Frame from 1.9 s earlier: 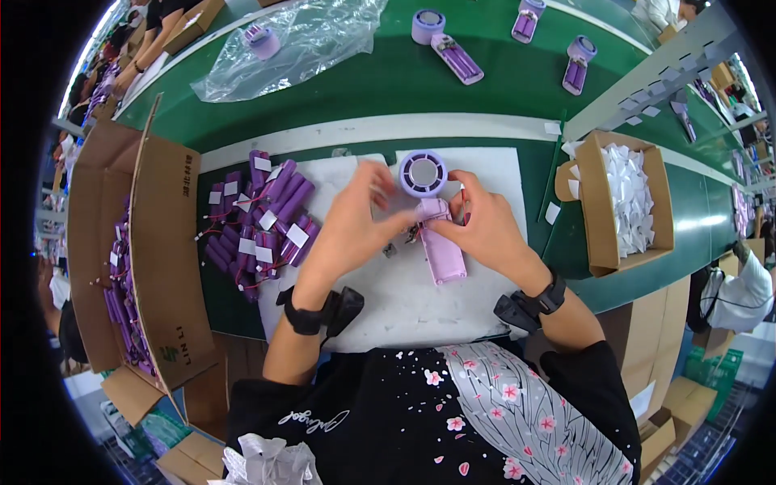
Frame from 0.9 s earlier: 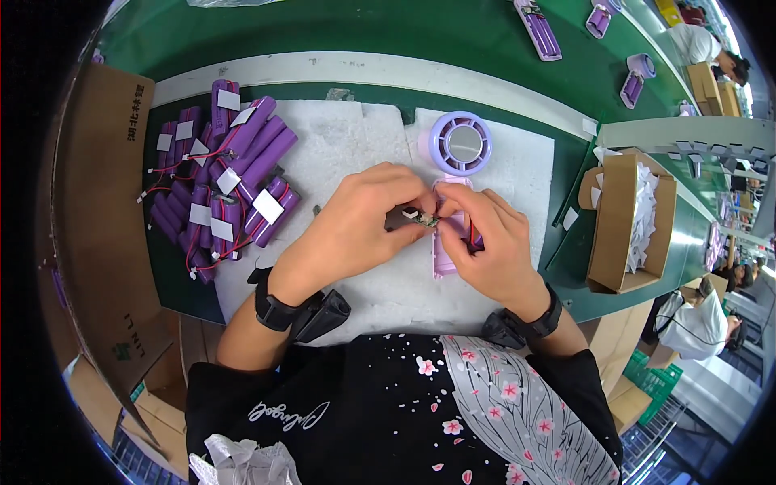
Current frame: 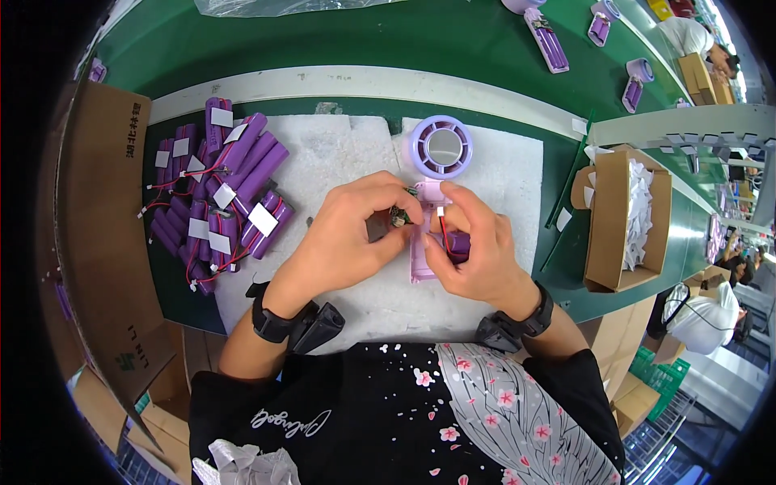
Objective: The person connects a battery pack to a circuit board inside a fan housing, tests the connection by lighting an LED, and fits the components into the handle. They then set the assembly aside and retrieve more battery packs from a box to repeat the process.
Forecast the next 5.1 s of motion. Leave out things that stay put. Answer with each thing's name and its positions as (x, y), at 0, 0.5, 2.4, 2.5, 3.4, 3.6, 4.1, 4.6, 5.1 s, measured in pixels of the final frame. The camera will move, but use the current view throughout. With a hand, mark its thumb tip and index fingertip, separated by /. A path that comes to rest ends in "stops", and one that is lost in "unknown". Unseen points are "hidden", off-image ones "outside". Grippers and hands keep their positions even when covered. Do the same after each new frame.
small green circuit board: (400, 216) (397, 212) (425, 204) (424, 204) (435, 207) (434, 206) (434, 212) (430, 214) (435, 212)
left hand: (397, 234)/(409, 221) (415, 228)/(412, 217) (399, 225)/(419, 196) (400, 224)/(418, 193) (401, 221)/(417, 200) (411, 226)/(423, 193) (412, 235)/(427, 197) (411, 234)/(424, 197) (413, 215)/(433, 205)
right hand: (431, 236)/(446, 175) (432, 228)/(432, 203) (427, 224)/(433, 194) (427, 222)/(434, 191) (429, 220)/(436, 191) (437, 217)/(442, 195) (444, 221)/(446, 205) (441, 225)/(441, 205) (437, 233)/(449, 212)

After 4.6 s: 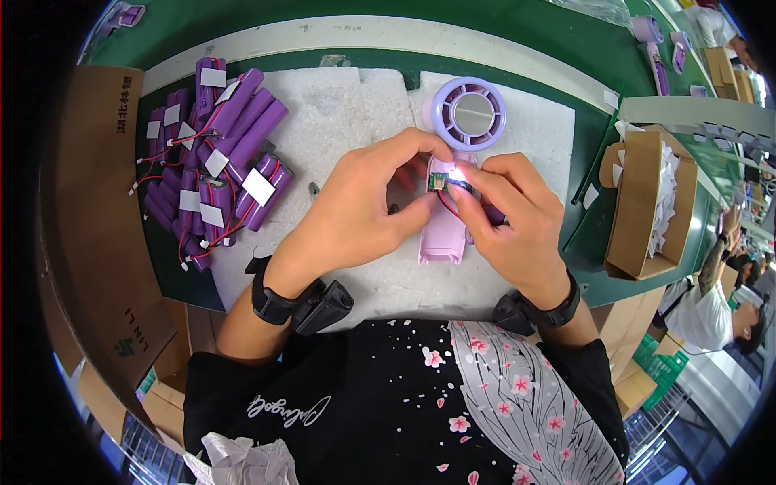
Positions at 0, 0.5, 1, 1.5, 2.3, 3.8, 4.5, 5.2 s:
lilac handheld fan housing: (453, 167) (452, 168) (439, 154) (437, 147) (439, 139) (432, 147) stops
purple battery pack with red wire: (487, 218) (493, 222) (494, 213) (477, 210) (474, 208) (484, 216) (481, 251) (434, 219)
small green circuit board: (446, 181) (460, 184) (441, 180) (435, 178) (432, 166) (429, 169) (438, 161) (437, 156)
left hand: (425, 202)/(441, 162) (427, 181)/(450, 171) (412, 174)/(443, 155) (415, 169)/(446, 144) (422, 157)/(456, 134) (406, 165)/(440, 139) (422, 177)/(443, 145) (418, 176)/(446, 147)
right hand: (458, 193)/(460, 172) (453, 201)/(467, 180) (492, 218)/(502, 202) (488, 204)/(496, 202) (493, 191)/(499, 190) (471, 210)/(466, 160) (490, 290)/(457, 189) (449, 252)/(444, 198)

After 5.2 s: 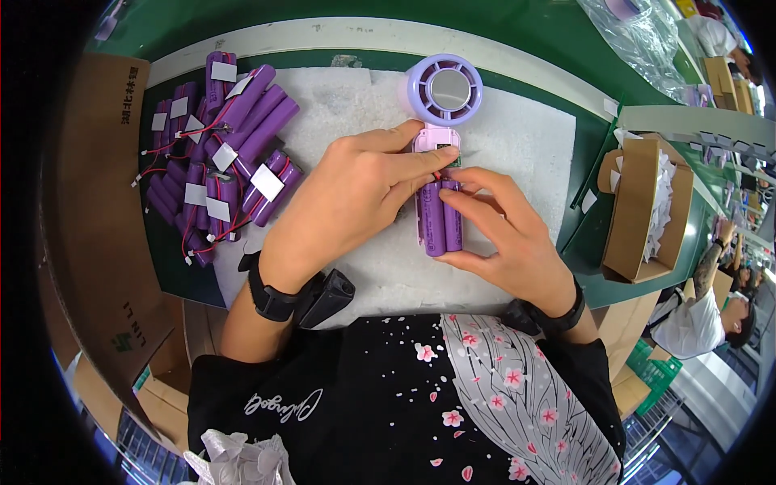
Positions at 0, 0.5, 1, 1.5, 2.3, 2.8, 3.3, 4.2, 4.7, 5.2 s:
lilac handheld fan housing: (440, 148) (445, 149) (436, 138) (425, 212) (684, 8) stops
purple battery pack with red wire: (440, 218) (444, 211) (434, 198) (421, 281) (695, 62) stops
small green circuit board: (446, 158) (456, 163) (434, 152) (419, 239) (684, 7) stops
left hand: (421, 177)/(449, 149) (416, 175)/(443, 149) (420, 196)/(445, 149) (450, 207)/(469, 156) (380, 129)/(380, 78) (222, 121)/(223, 100) (459, 125)/(455, 114) (487, 142)/(478, 80) (482, 137)/(488, 115) (487, 143)/(490, 118)
right hand: (449, 252)/(446, 199) (448, 248)/(452, 215) (437, 236)/(462, 205) (452, 195)/(460, 171) (483, 121)/(500, 73) (449, 137)/(451, 116) (442, 157)/(451, 109) (484, 152)/(488, 129) (472, 155)/(475, 148) (472, 155)/(472, 155)

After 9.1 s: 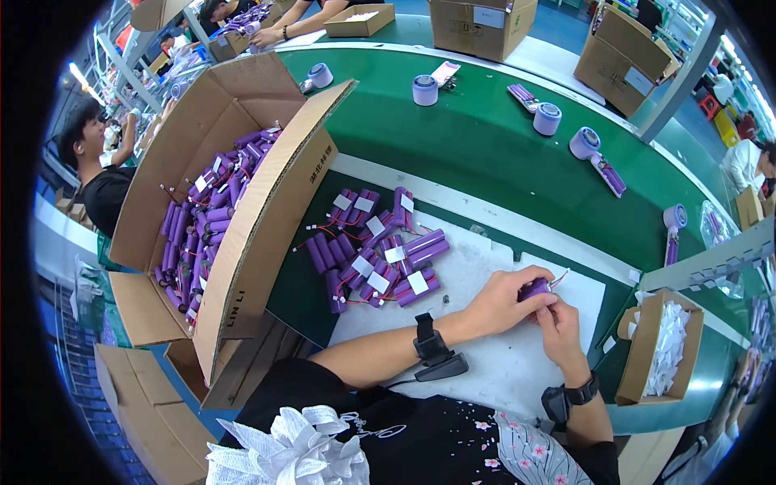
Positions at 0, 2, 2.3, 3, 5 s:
lilac handheld fan housing: (434, 82) (434, 82) (434, 82) (507, 98) (517, 292)
purple battery pack with red wire: (535, 290) (524, 284) (525, 276) (491, 236) (543, 308)
small green circuit board: (450, 84) (450, 84) (450, 84) hidden (515, 293)
left hand: (550, 301)/(551, 280) (536, 257)/(539, 257) (532, 244)/(540, 248) (495, 225)/(502, 220) (499, 310)/(506, 286)

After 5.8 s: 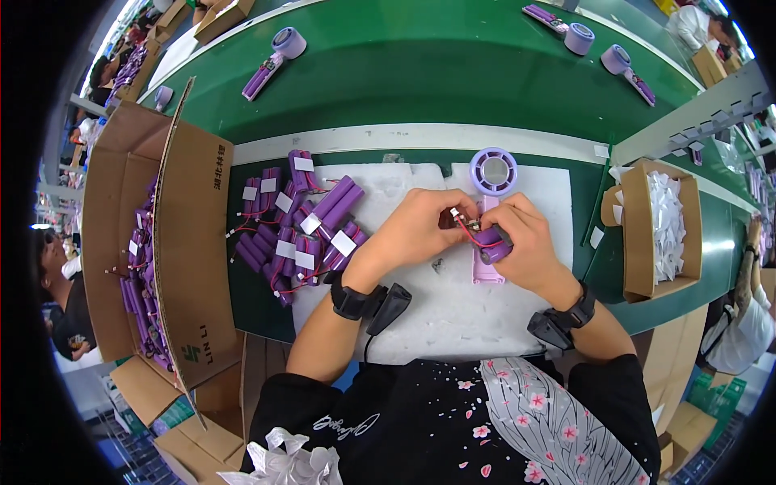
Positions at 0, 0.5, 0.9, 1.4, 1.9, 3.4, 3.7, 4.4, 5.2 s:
purple battery pack with red wire: (493, 245) (505, 254) (520, 234) (525, 247) (519, 250) (514, 247) (514, 246) (513, 245) (514, 237)
small green circuit board: (470, 224) (459, 220) (450, 217) hidden hidden (473, 217) (473, 216) (484, 215) (484, 215)
left hand: (461, 236)/(470, 220) (462, 240)/(478, 231) (453, 231)/(465, 221) (476, 234)/(473, 227) (482, 225)/(474, 231) (458, 238)/(465, 217) (454, 239)/(455, 216) (458, 235)/(471, 211) (457, 228)/(471, 212)
right hand: (485, 237)/(488, 226) (494, 249)/(494, 237) (488, 234)/(500, 224) (498, 238)/(503, 235) (497, 235)/(498, 224) (484, 248)/(482, 236) (483, 246)/(482, 236) (481, 245)/(481, 235) (483, 231)/(490, 209)

